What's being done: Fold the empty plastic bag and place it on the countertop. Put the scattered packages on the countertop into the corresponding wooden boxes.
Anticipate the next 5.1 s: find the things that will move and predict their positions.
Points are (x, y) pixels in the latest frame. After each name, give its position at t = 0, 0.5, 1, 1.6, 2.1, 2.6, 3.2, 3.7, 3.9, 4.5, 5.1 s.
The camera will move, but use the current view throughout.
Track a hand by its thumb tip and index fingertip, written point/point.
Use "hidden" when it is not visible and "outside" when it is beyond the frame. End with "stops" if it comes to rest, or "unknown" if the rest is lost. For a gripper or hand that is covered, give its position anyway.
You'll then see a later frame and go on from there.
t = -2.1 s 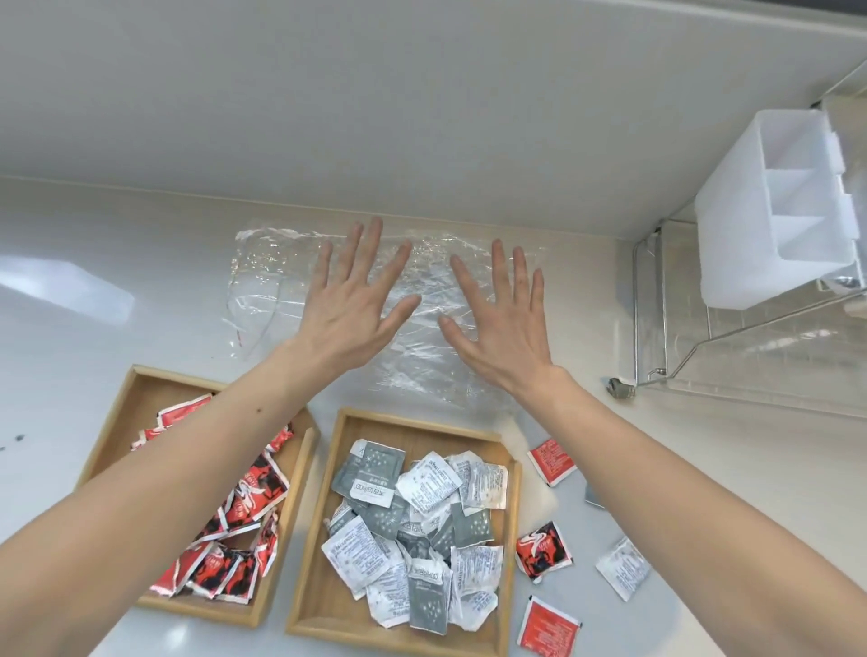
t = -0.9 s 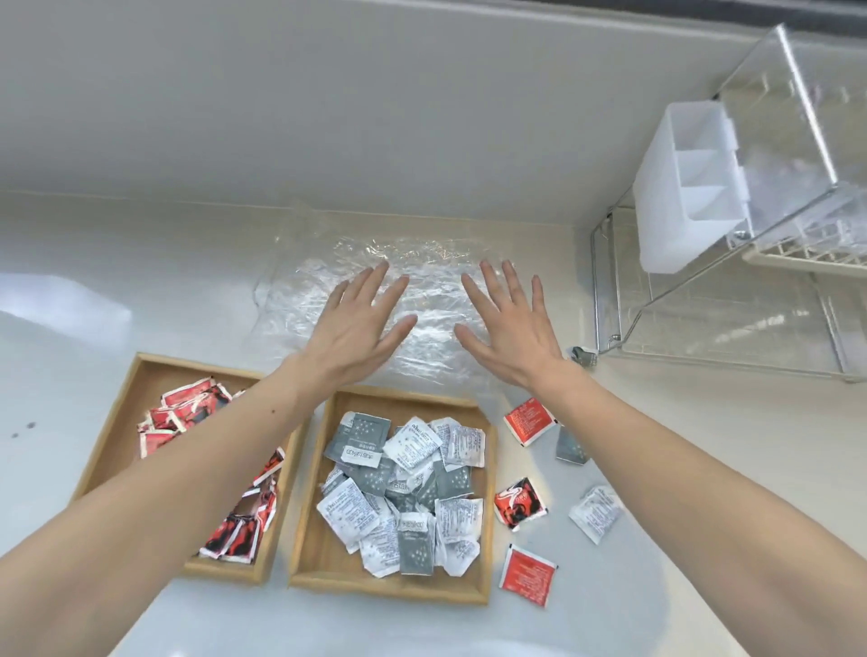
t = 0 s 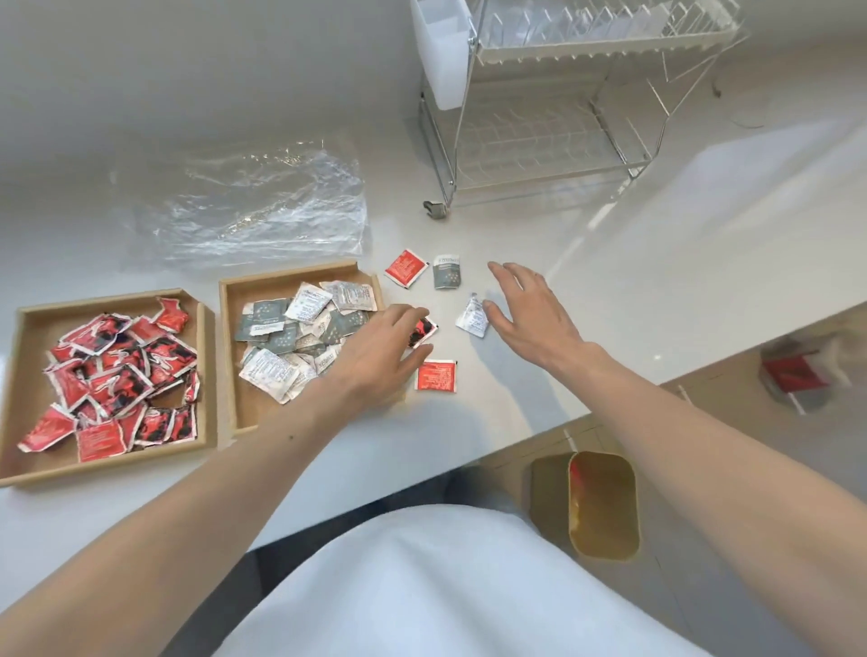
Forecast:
red sachet: (436, 377) (451, 379) (453, 389) (436, 335) (428, 308) (413, 288) (416, 285) (417, 295) (408, 303) (381, 332) (316, 402)
red and black sachet: (424, 329) (424, 329) (424, 329) (423, 323) hidden hidden hidden (401, 282) (388, 294) (355, 330) hidden
red sachet: (406, 268) (406, 268) (406, 268) (406, 268) (406, 268) (417, 263) (418, 263) (413, 267) (399, 274) (363, 305) (290, 383)
white printed sachet: (474, 317) (478, 319) (474, 329) (471, 280) (454, 284) (462, 287) (466, 283) (437, 232) (436, 227) (438, 255) (389, 322)
grey-green sachet: (447, 272) (447, 272) (447, 272) (447, 272) (446, 270) (453, 273) (457, 267) (434, 223) (431, 219) (430, 246) (390, 306)
crumpled grey sachet: (435, 209) (435, 209) (435, 209) (435, 209) (435, 209) (435, 209) (435, 209) (435, 209) (435, 216) (434, 238) (398, 299)
left hand: (429, 347)/(427, 314) (438, 382)/(441, 353) (461, 387)/(443, 371) (443, 337)/(429, 328) (436, 306)/(423, 290) (420, 274)/(399, 249) (423, 275)/(405, 257) (429, 276)/(411, 275) (416, 283)/(402, 282) (387, 306)/(364, 309) (307, 379)/(287, 380)
right hand: (491, 303)/(496, 267) (502, 321)/(487, 295) (487, 328)/(468, 304) (472, 282)/(471, 267) (456, 285)/(456, 262) (462, 288)/(461, 261) (464, 281)/(468, 263) (448, 228)/(436, 191) (448, 211)/(438, 200) (440, 249)/(438, 235) (383, 321)/(388, 317)

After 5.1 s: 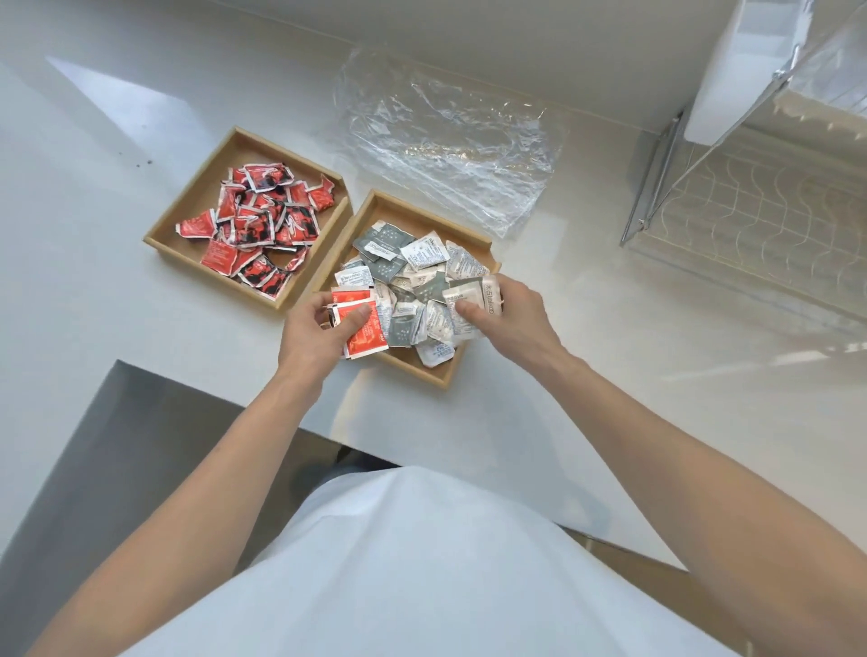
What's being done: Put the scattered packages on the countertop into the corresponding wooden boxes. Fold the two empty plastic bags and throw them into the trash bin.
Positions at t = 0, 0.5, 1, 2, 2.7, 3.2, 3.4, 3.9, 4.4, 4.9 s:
red sachet: (362, 329) (262, 272) (264, 264) (271, 267) stops
red sachet: (351, 298) (251, 237) (261, 236) (270, 238) stops
white printed sachet: (467, 306) (369, 282) (352, 294) (348, 307) (330, 323) hidden hidden hidden hidden hidden
grey-green sachet: (477, 293) (379, 276) (361, 283) (357, 304) hidden hidden hidden hidden hidden hidden
crumpled grey sachet: (490, 291) (391, 279) (374, 285) hidden hidden hidden hidden hidden hidden hidden
left hand: (365, 304)/(352, 294) (256, 242)/(252, 239) (263, 242)/(251, 241) (259, 267)/(244, 220) (244, 315)/(252, 284) (184, 326)/(201, 251) (88, 253)/(103, 141) unknown
right hand: (461, 302)/(471, 301) (363, 287)/(382, 298) (354, 291)/(371, 295) (354, 314)/(366, 304) (351, 337)/(367, 315) (277, 336)/(316, 274) (183, 246)/(206, 127) unknown

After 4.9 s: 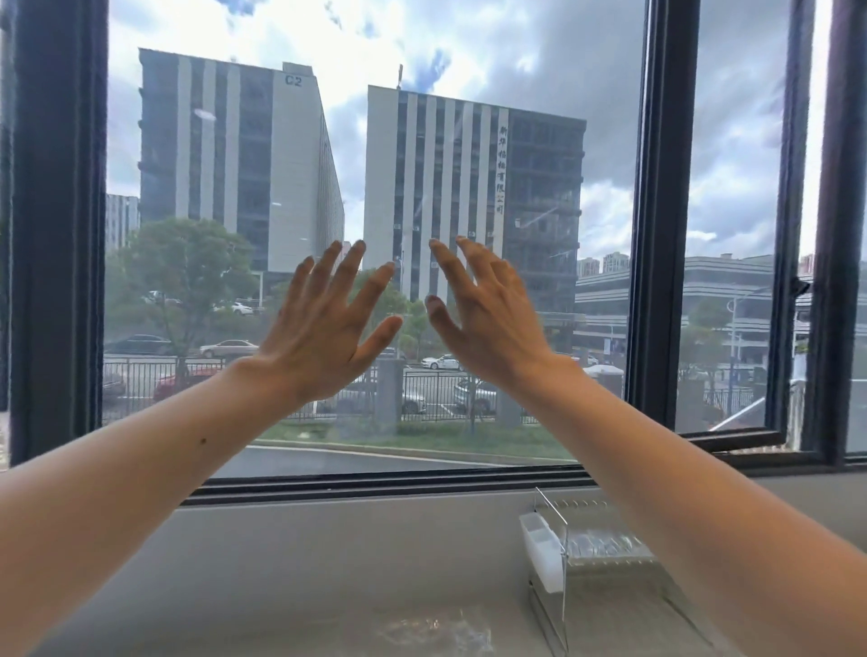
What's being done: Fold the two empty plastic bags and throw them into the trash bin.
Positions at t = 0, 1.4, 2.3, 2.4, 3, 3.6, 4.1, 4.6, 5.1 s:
clear plastic bag: (433, 631) (433, 631) outside outside (422, 613) (410, 537) (484, 588) (509, 593) outside
left hand: (396, 320)/(385, 265) (413, 564)/(410, 526) outside/(410, 624) outside/(402, 633) (398, 599)/(383, 596) (384, 541)/(383, 542) (442, 585)/(430, 566) (438, 607)/(429, 573) outside/(315, 632)
right hand: (432, 299)/(440, 243) (450, 570)/(475, 527) outside outside (471, 590)/(474, 588) (448, 548)/(452, 552) (526, 593)/(528, 569) (575, 603)/(561, 550) (555, 610)/(549, 613)

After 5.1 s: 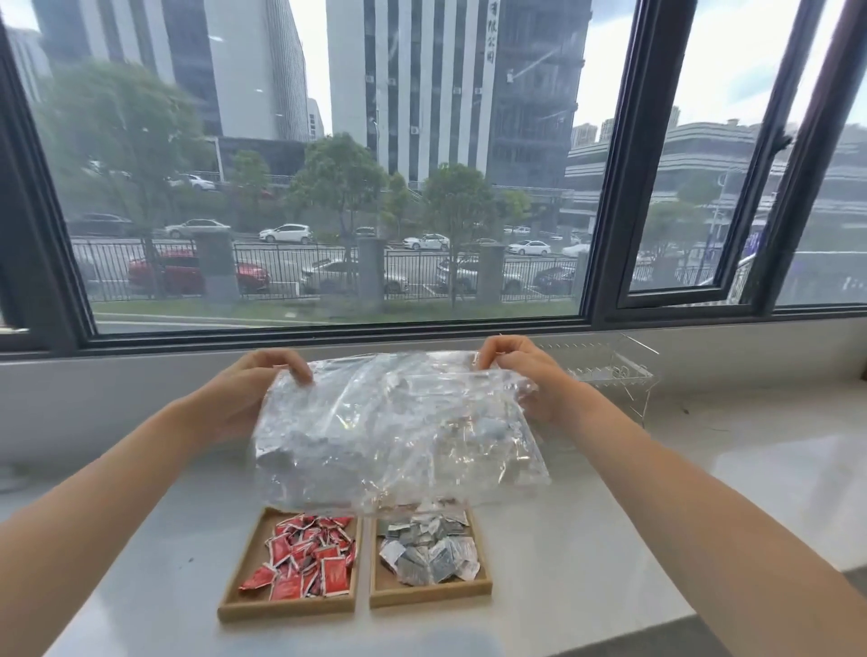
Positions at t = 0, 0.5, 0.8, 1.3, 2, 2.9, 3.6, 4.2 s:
clear plastic bag: (400, 427) (416, 428) (387, 432) (373, 428) (373, 380) (390, 371) (399, 400) (370, 384)
left hand: (280, 406)/(303, 390) (337, 414)/(352, 378) (383, 416)/(374, 410) (372, 410)/(368, 403) (354, 372)/(359, 364) (354, 367)/(365, 358) (322, 361)/(332, 357) (342, 402)/(353, 352)
right hand: (490, 380)/(483, 374) (484, 367)/(460, 381) (443, 344)/(412, 341) (421, 378)/(421, 349) (500, 308)/(417, 329) (434, 376)/(422, 341) (450, 363)/(449, 354) (462, 364)/(407, 353)

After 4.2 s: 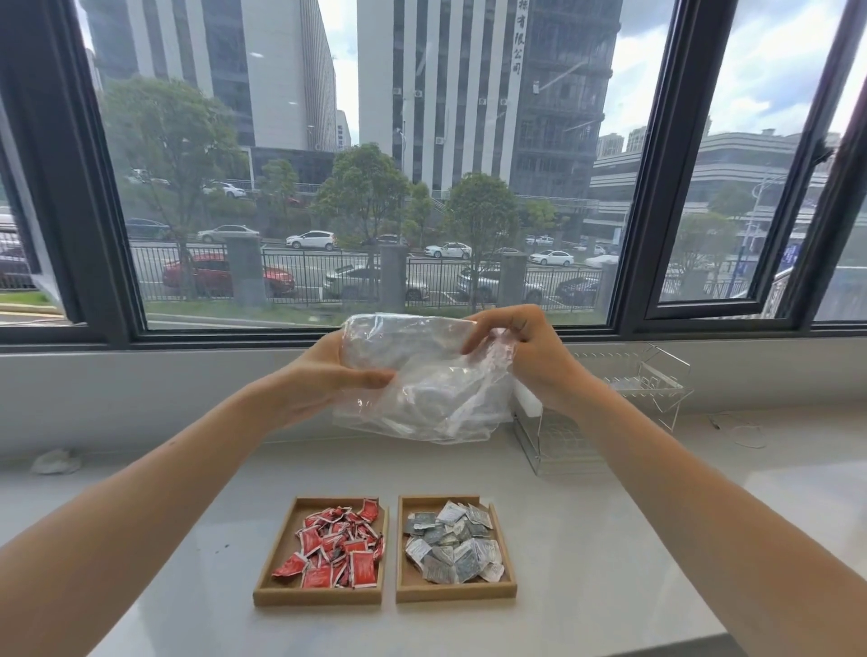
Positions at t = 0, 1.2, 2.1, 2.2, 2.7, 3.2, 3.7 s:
clear plastic bag: (427, 378) (454, 412) (781, 645) outside outside outside outside
left hand: (397, 395)/(400, 351) (425, 415)/(407, 389) (742, 623)/(719, 549) (792, 653)/(777, 572) outside outside outside
right hand: (506, 365)/(456, 352) (492, 429)/(499, 381) outside/(860, 656) outside outside outside outside

